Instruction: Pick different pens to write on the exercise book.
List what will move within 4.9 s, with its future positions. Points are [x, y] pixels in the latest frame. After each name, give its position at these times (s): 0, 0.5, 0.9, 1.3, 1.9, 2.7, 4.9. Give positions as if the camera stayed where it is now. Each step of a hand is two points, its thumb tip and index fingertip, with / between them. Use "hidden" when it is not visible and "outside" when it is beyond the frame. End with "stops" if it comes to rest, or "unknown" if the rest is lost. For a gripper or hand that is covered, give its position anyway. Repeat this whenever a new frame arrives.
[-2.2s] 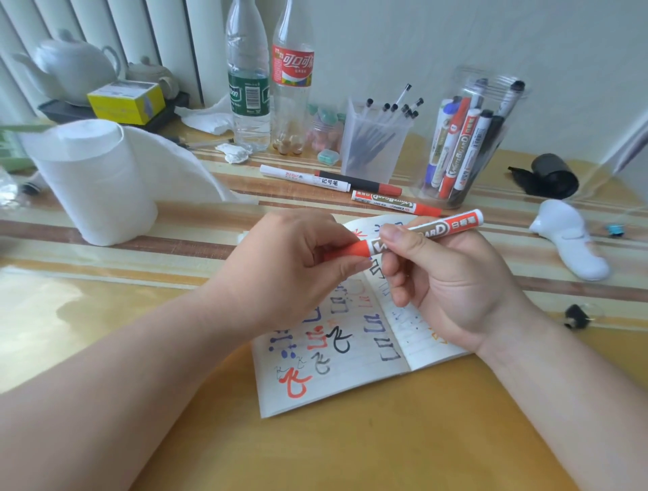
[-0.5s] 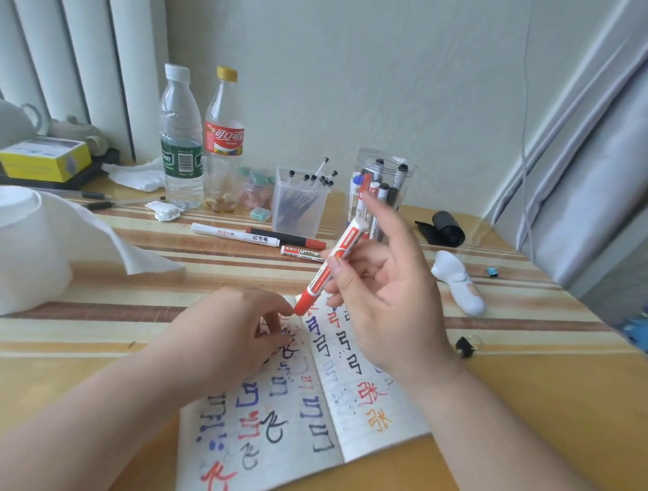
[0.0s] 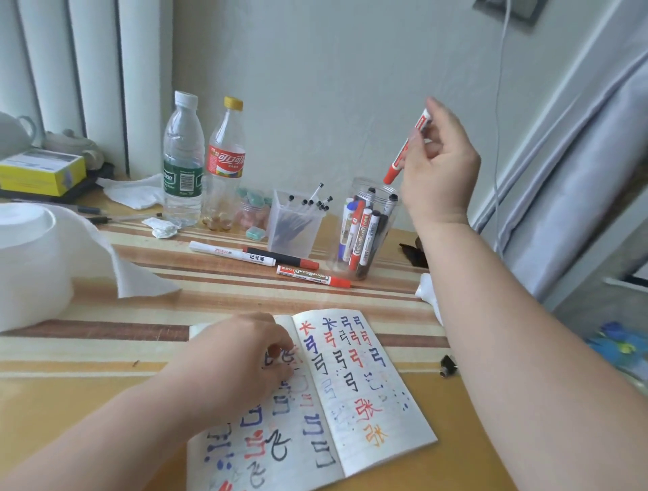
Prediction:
red and white whiteboard marker: [313, 276] [313, 276] [301, 275] [336, 277] [332, 332] [348, 336] [347, 392]
left hand: [293, 360]/[298, 339] [296, 360]/[301, 339] [284, 352]/[293, 344] [306, 347]/[295, 316] [302, 339]/[299, 340] [292, 415]/[299, 347] [295, 438]/[299, 346]
right hand: [420, 134]/[427, 105] [393, 186]/[391, 171] [315, 280]/[304, 272] [321, 278]/[332, 280] [300, 314]/[310, 325] [346, 318]/[324, 319] [300, 430]/[310, 421]

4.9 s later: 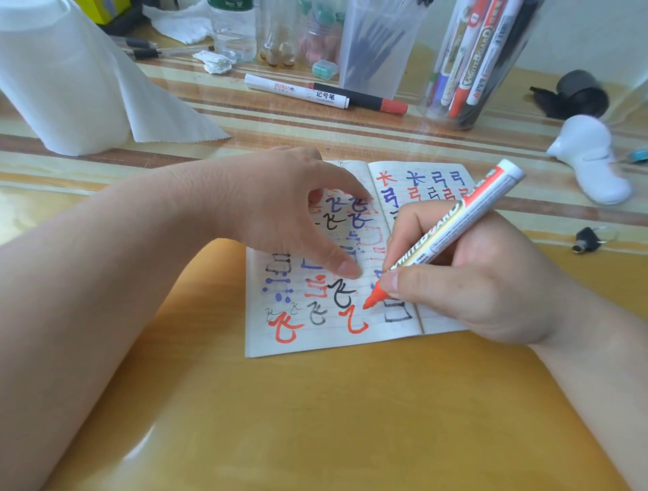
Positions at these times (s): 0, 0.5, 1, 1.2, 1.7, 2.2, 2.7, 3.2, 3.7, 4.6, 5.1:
red and white whiteboard marker: [446, 233] [469, 209] [498, 181] [545, 156] [509, 157] [478, 167] [466, 166] [442, 162] [413, 153] outside hidden
left hand: [365, 286]/[375, 193] [353, 277]/[364, 181] [360, 281]/[377, 180] [387, 239]/[397, 129] [362, 192]/[411, 122] [385, 218]/[372, 185] [397, 174]/[387, 200] [395, 177]/[385, 177] [394, 219]/[397, 66] [411, 270]/[409, 180] [414, 268]/[415, 176]

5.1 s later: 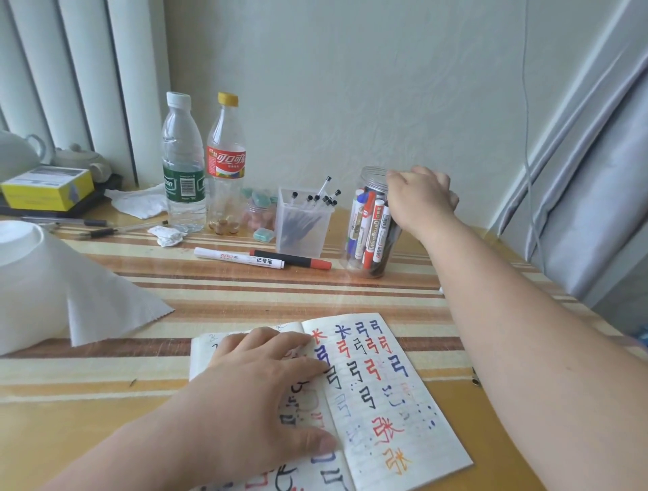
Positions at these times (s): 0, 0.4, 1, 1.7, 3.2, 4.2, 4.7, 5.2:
slim white marker: [239, 258] [239, 258] [233, 267] [316, 313] [327, 365] [323, 383] [322, 385] [323, 375]
left hand: [341, 445]/[337, 342] [303, 345]/[316, 311] [269, 346]/[301, 318] [298, 336]/[292, 346] [249, 342]/[289, 326] [290, 425]/[301, 353] [288, 417]/[296, 354] [279, 408]/[287, 347]
right hand: [400, 174]/[385, 193] [316, 246]/[305, 238] [274, 273]/[268, 272] [333, 292]/[334, 302] [287, 396]/[275, 390] [278, 443]/[286, 435] [278, 445]/[289, 440] [284, 433]/[293, 430]

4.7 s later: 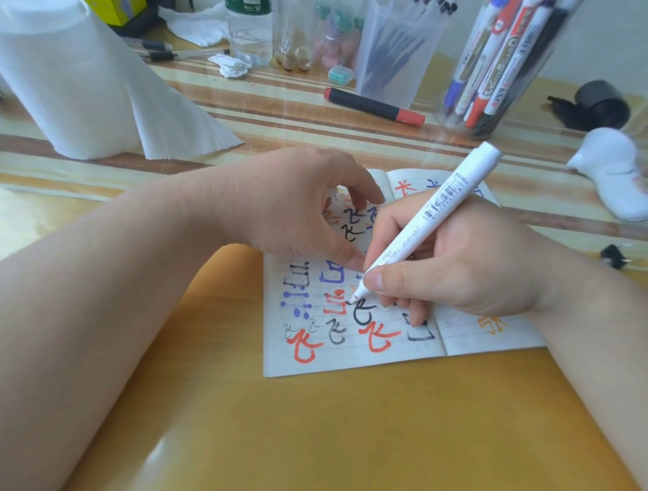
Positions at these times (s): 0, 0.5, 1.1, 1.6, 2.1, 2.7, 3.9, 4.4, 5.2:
left hand: [370, 258]/[381, 200] [357, 253]/[369, 194] [359, 254]/[371, 190] [357, 244]/[369, 194] [361, 238]/[371, 198] [371, 263]/[388, 186] [363, 258]/[380, 175] [359, 253]/[376, 189] [378, 256]/[394, 163]
right hand: [365, 275]/[377, 274] [371, 267]/[381, 267] [373, 272]/[382, 274] [369, 281]/[380, 282] [370, 293]/[380, 290] [380, 296]/[386, 292] [378, 270]/[387, 272] [372, 274]/[384, 274] [393, 278]/[404, 277]

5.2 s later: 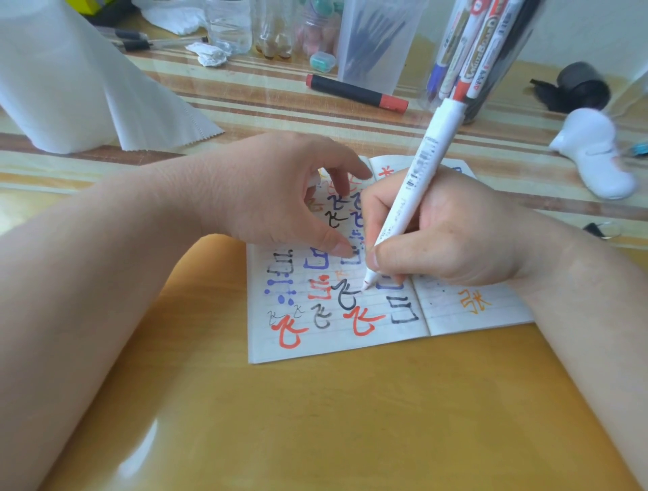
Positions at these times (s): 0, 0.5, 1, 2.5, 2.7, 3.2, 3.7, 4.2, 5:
slim white marker: [413, 192] [493, 118] [447, 140] [434, 106] [414, 109] outside hidden hidden hidden
black marker with red ends: [356, 92] [356, 92] [356, 92] [356, 92] [356, 92] [356, 92] [356, 92] [357, 90] [446, 73]
left hand: [361, 239]/[375, 147] [350, 193]/[396, 73] [361, 217]/[389, 128] [403, 192]/[388, 97] [400, 205]/[387, 95] [380, 184]/[376, 154] [388, 180]/[382, 162] [378, 174]/[373, 162] [363, 122]/[345, 94]
right hand: [375, 260]/[386, 259] [423, 143]/[420, 131] [397, 167]/[404, 160] [462, 77]/outside [454, 60]/[469, 21] outside outside [370, 65]/[360, 66] [382, 83]/[387, 82]

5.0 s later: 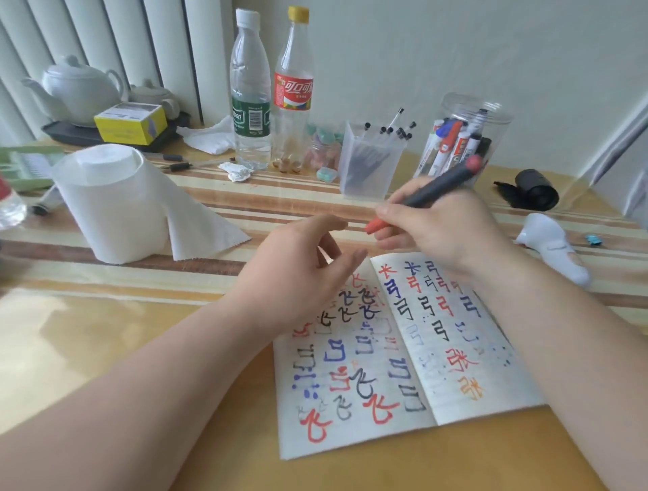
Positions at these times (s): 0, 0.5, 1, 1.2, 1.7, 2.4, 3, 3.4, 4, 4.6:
black marker with red ends: [425, 194] [422, 254] [419, 255] [427, 252] [423, 287] [410, 291] [414, 302] [423, 284] [418, 286] [417, 287]
left hand: [368, 247]/[351, 219] [376, 281]/[379, 283] [392, 276]/[397, 280] [397, 277]/[399, 278] [332, 218]/[368, 240] [343, 219]/[375, 238] [352, 223]/[379, 241] [361, 225]/[385, 245] [354, 222]/[381, 240] [361, 223]/[383, 243]
right hand: [378, 210]/[382, 210] [380, 256]/[387, 261] [388, 254]/[395, 264] [392, 254]/[400, 261] [396, 306]/[381, 301] [379, 314]/[382, 312] [383, 334]/[380, 327] [393, 315]/[401, 313] [383, 313]/[387, 307] [389, 316]/[393, 312]

